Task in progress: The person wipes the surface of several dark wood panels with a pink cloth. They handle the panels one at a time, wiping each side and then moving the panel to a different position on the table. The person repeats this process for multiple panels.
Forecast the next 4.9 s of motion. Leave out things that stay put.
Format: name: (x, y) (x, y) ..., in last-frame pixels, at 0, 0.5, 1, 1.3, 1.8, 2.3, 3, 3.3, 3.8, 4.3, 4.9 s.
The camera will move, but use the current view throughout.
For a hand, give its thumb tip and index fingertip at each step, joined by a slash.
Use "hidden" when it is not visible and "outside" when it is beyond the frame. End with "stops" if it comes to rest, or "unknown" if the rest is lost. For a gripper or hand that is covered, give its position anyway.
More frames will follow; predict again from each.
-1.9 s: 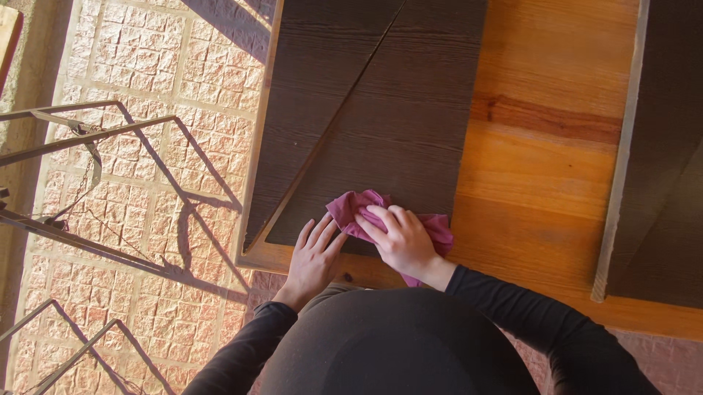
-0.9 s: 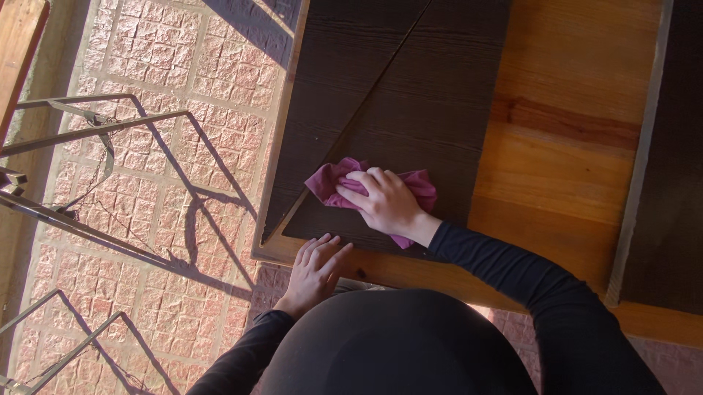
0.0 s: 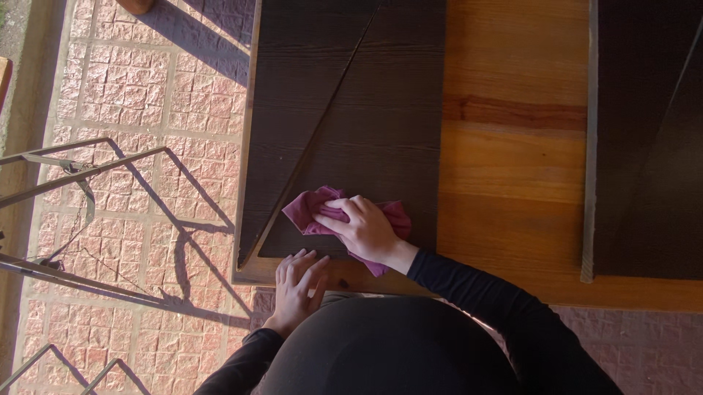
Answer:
pink cloth: (346, 224) (551, 199) (591, 225) (595, 225) (665, 207) outside outside outside outside stops
left hand: (329, 280)/(332, 260) (460, 240)/(462, 222) (563, 233)/(556, 209) (556, 236)/(556, 211) (598, 239)/(594, 211) (701, 239)/(698, 213) (700, 237)/(697, 211) (688, 241)/(690, 215) (529, 193)/(530, 166) (362, 134)/(340, 110) (385, 129)/(348, 94)
right hand: (333, 233)/(317, 229) (556, 189)/(560, 169) (623, 221)/(626, 203) (615, 224)/(634, 205) outside outside outside outside (608, 158)/(637, 136) (413, 209)/(434, 153) (414, 264)/(389, 224)

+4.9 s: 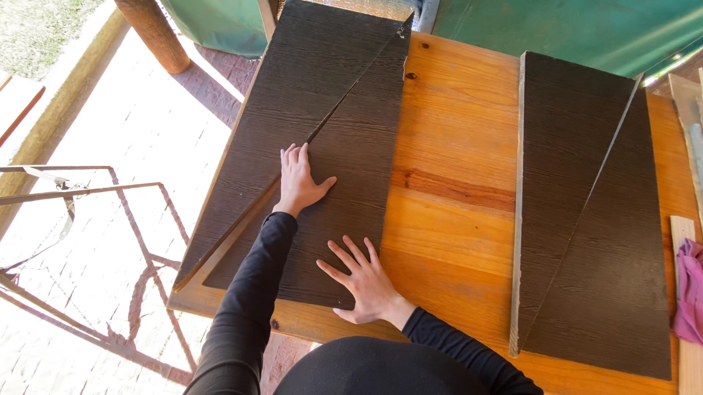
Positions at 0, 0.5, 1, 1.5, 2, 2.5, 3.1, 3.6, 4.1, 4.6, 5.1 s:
pink cloth: (690, 292) (690, 292) (690, 292) (690, 292) (690, 292) (690, 292) (690, 292) (688, 291) (657, 279) (652, 275) (643, 255)
dark triangular wood panel: (330, 197) (404, 216) (461, 229) (468, 231) (471, 234) (475, 235) (468, 230) stops
left hand: (336, 184)/(309, 150) (397, 186)/(383, 154) (452, 197)/(437, 167) (453, 200)/(436, 171) (457, 200)/(442, 174) (461, 201)/(447, 176) (473, 212)/(466, 191) (605, 315)/(607, 287) (627, 312)/(620, 282) (625, 311)/(620, 283) (549, 267)/(541, 244)
right hand: (338, 308)/(318, 264) (402, 314)/(387, 269) (478, 327)/(459, 280) (492, 244)/(497, 211) (485, 253)/(495, 219) (485, 253)/(494, 221) (528, 248)/(533, 223) (692, 282)/outside (689, 286)/outside (698, 285)/outside (694, 272)/outside

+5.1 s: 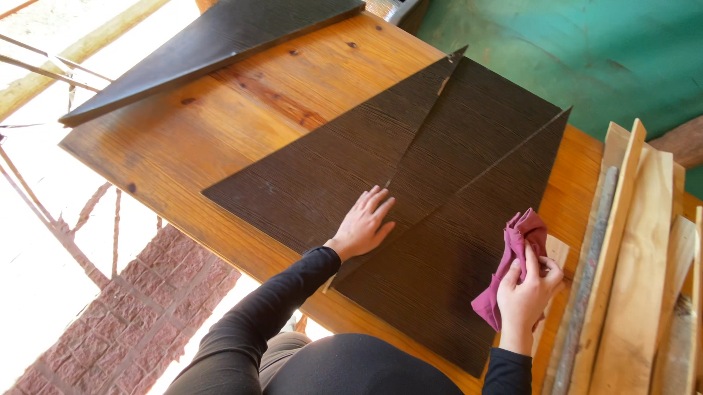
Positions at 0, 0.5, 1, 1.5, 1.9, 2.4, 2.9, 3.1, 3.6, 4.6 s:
pink cloth: (513, 266) (422, 246) (429, 243) (321, 132) (272, 85) (302, 7) (334, 6) (341, 3) (342, 5) outside
left hand: (395, 228)/(395, 204) (354, 214)/(357, 191) (353, 210)/(357, 189) (260, 123)/(265, 100) (219, 77)/(223, 56) (277, 38)/(281, 22) (294, 29)/(300, 18) (292, 26)/(299, 16) (279, 27)/(287, 16) (276, 26)/(279, 14)
right hand: (513, 261)/(520, 241) (414, 231)/(422, 215) (431, 234)/(436, 216) (323, 129)/(328, 106) (274, 79)/(279, 55) (301, 4)/outside (328, 6)/outside (336, 0)/outside (336, 1)/outside outside

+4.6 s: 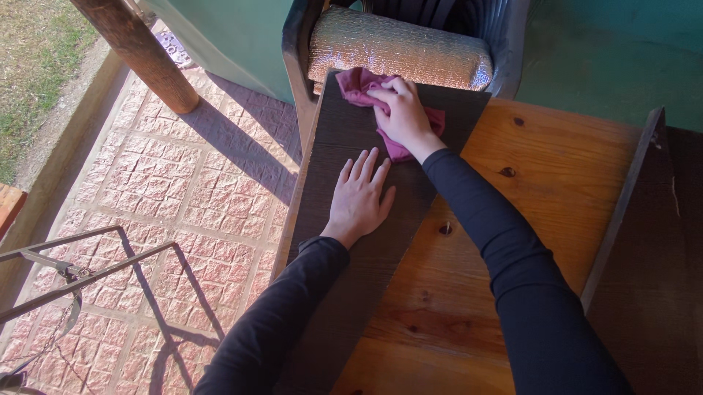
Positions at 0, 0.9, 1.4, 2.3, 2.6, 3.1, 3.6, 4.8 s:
pink cloth: (387, 110) (359, 107) (377, 109) (371, 175) (409, 137) (382, 160) (344, 212) (344, 254)
left hand: (392, 191)/(385, 169) (375, 221)/(372, 187) (373, 222)/(369, 189) (363, 227)/(363, 203) (350, 234)/(350, 212) (339, 268)/(340, 246) (336, 282)/(338, 259) (319, 332)/(323, 304)
right hand: (375, 107)/(367, 92) (352, 105)/(342, 93) (365, 109)/(356, 96) (366, 174)/(353, 163) (394, 139)/(387, 123) (365, 166)/(355, 152) (334, 214)/(319, 204) (334, 254)/(317, 242)

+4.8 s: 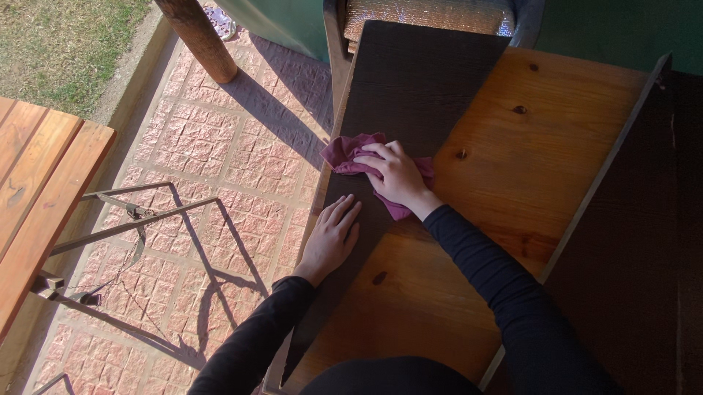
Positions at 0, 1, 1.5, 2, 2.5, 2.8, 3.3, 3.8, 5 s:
pink cloth: (378, 170) (364, 201) (372, 192) (369, 211) (359, 249) (339, 307) (335, 327) (331, 339) outside
left hand: (356, 227)/(361, 206) (336, 267)/(349, 248) (324, 291)/(338, 276) (307, 305)/(318, 290) (294, 327)/(307, 308) (276, 334)/(291, 311) (271, 326)/(287, 312) (271, 315)/(284, 296) (558, 348)/(559, 316)
right hand: (370, 170)/(357, 158) (356, 196)/(347, 186) (365, 190)/(358, 180) (363, 211)/(355, 200) (352, 252)/(341, 243) (334, 301)/(320, 294) (327, 324)/(314, 318) (322, 347)/(309, 342) outside

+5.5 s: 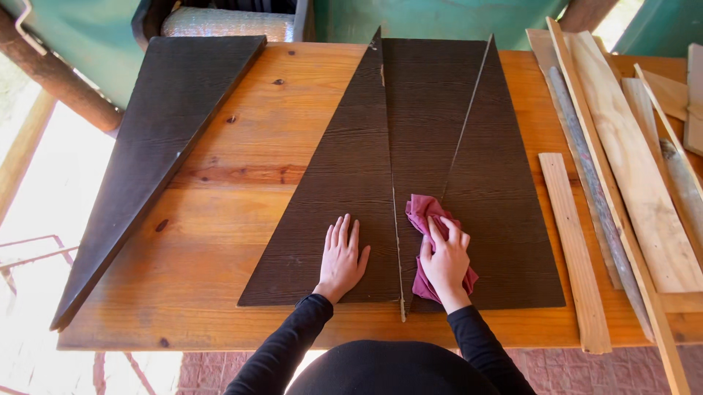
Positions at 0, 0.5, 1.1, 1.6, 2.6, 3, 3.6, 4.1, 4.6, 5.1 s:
pink cloth: (437, 246) (436, 247) (588, 204) (576, 199) (572, 203) (572, 203) (572, 203) hidden hidden hidden
dark triangular wood panel: (159, 126) (159, 126) (159, 126) (159, 126) (159, 126) (159, 126) (159, 126) (159, 126) (197, 134) (205, 132)
left hand: (369, 248)/(358, 225) (369, 248)/(360, 224) (495, 258)/(492, 231) (527, 257)/(524, 234) (393, 232)/(384, 209) (362, 244)/(360, 224) (298, 212)/(288, 195) (122, 132)/(108, 123) (178, 120)/(162, 112) (197, 129)/(171, 110)
right hand: (426, 236)/(427, 217) (428, 235)/(429, 217) (576, 191)/(583, 172) (558, 191)/(563, 175) (436, 238)/(436, 216) (398, 247)/(404, 224) (367, 221)/(374, 195) (203, 150)/(220, 135) (211, 129)/(244, 121) (222, 136)/(248, 116)

